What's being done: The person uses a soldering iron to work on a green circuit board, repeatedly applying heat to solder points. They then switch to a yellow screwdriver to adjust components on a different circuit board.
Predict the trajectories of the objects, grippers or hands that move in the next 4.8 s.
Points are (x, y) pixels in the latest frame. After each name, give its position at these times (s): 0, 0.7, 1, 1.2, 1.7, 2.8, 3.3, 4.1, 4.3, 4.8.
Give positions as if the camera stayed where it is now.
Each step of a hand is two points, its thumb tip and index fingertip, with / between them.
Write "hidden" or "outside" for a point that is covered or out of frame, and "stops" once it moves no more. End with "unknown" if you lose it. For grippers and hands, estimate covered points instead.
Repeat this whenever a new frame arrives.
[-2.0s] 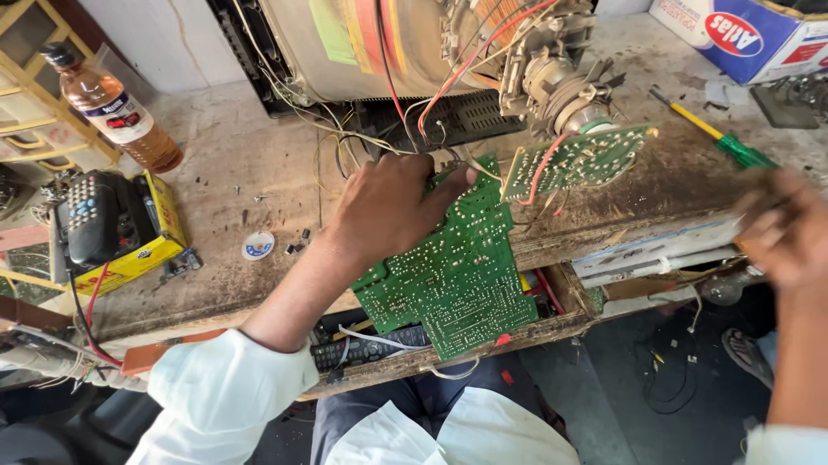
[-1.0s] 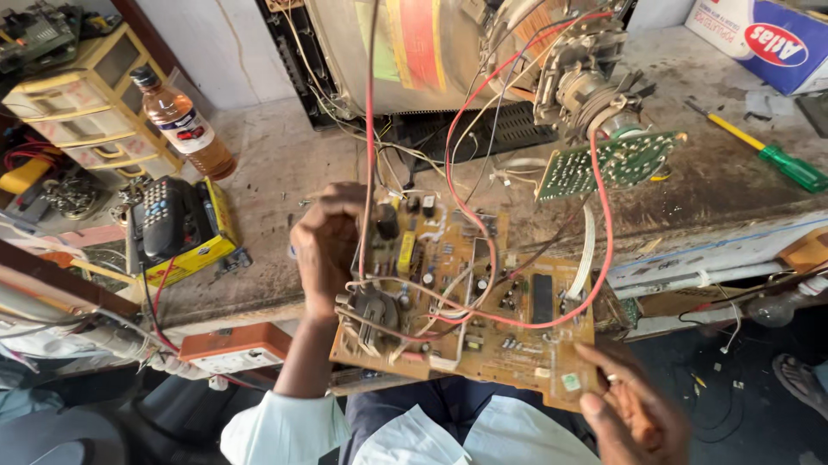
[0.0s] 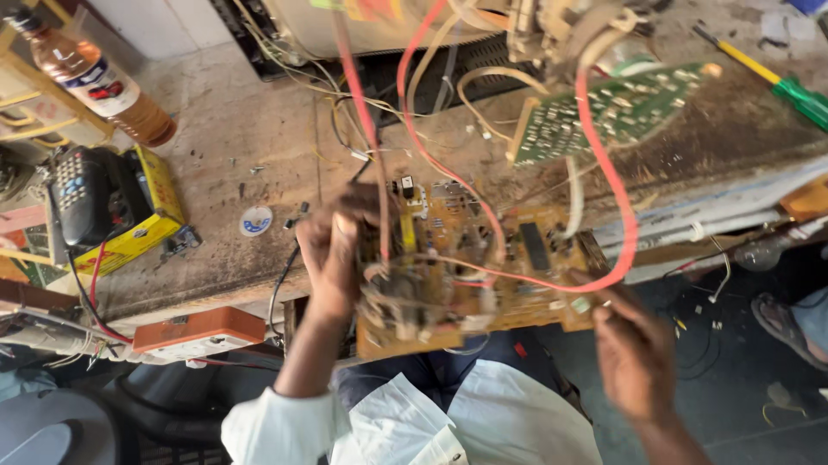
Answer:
large circuit board, brown on top and green underneath: (466, 271) (437, 240) (419, 232) (420, 238) (430, 226) (434, 232) stops
wooden tool drawer: (446, 316) (446, 316) (446, 316) (446, 316) (446, 316) (462, 326) (460, 350) (442, 347) stops
yellow-handled screwdriver: hidden hidden hidden hidden hidden (531, 287) (531, 287) (610, 353) (673, 345) (473, 294)
left hand: (352, 223)/(384, 223) (443, 351)/(445, 333) (479, 334)/(461, 322) (450, 318)/(434, 317) (445, 323)/(456, 301) (386, 332)/(374, 313) (380, 334)/(373, 318) (410, 220)/(405, 226) (409, 222)/(405, 224) (400, 222)/(397, 228)
right hand: (604, 314)/(589, 277) (462, 148)/(455, 141) (409, 147)/(396, 140) (398, 151)/(386, 143) (595, 199)/(592, 195) (543, 391)/(540, 367) (559, 353)/(550, 322) (623, 376)/(627, 346) (641, 383)/(649, 351) (500, 315)/(500, 286)

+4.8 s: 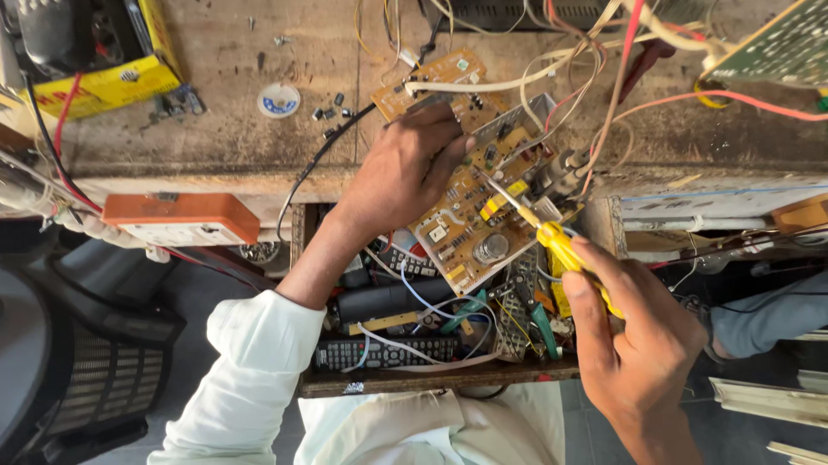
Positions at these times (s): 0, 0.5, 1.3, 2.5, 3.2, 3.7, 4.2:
yellow-handled screwdriver: (554, 242) (536, 216) (529, 218) (527, 202) (523, 214) (560, 202) (557, 202)
right hand: (576, 270)/(587, 238) (562, 239)/(568, 213) (551, 242)/(558, 211) (553, 236)/(538, 194) (539, 255)/(532, 210) (568, 213)/(578, 186) (564, 216)/(575, 190)

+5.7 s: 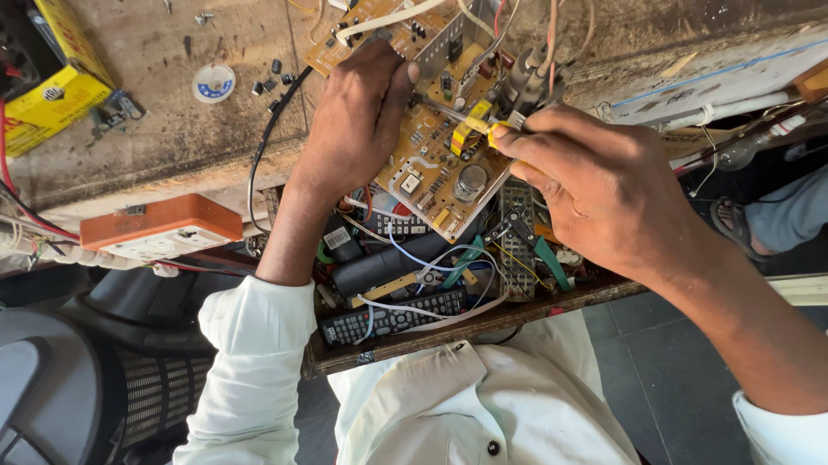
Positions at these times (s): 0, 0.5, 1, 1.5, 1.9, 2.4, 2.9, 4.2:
yellow-handled screwdriver: (502, 133) (521, 121) (512, 124) (503, 123) (502, 124) (508, 118) (506, 116) (509, 122)
right hand: (514, 172)/(503, 138) (523, 136)/(524, 109) (544, 149)/(502, 131) (514, 145)/(500, 113) (519, 148)/(502, 115) (549, 143)/(499, 123) (540, 135)/(504, 122) (516, 142)/(512, 115)

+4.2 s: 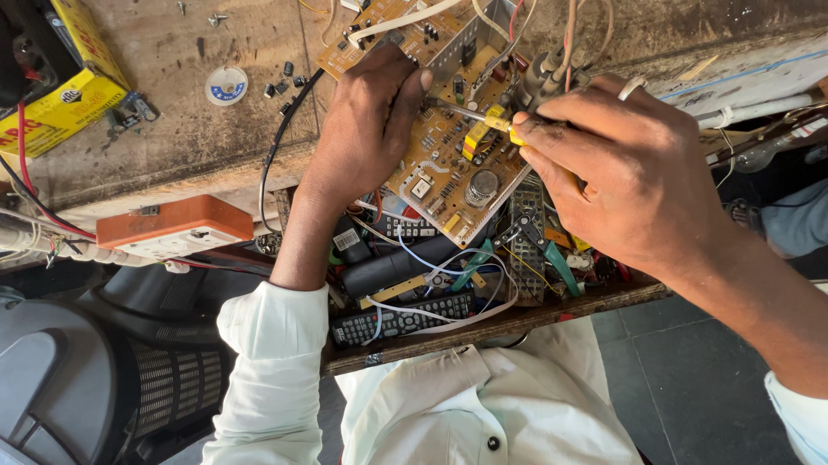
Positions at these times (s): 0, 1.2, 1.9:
right hand: (521, 151)/(518, 125) (546, 157)/(512, 132) (527, 158)/(518, 115)

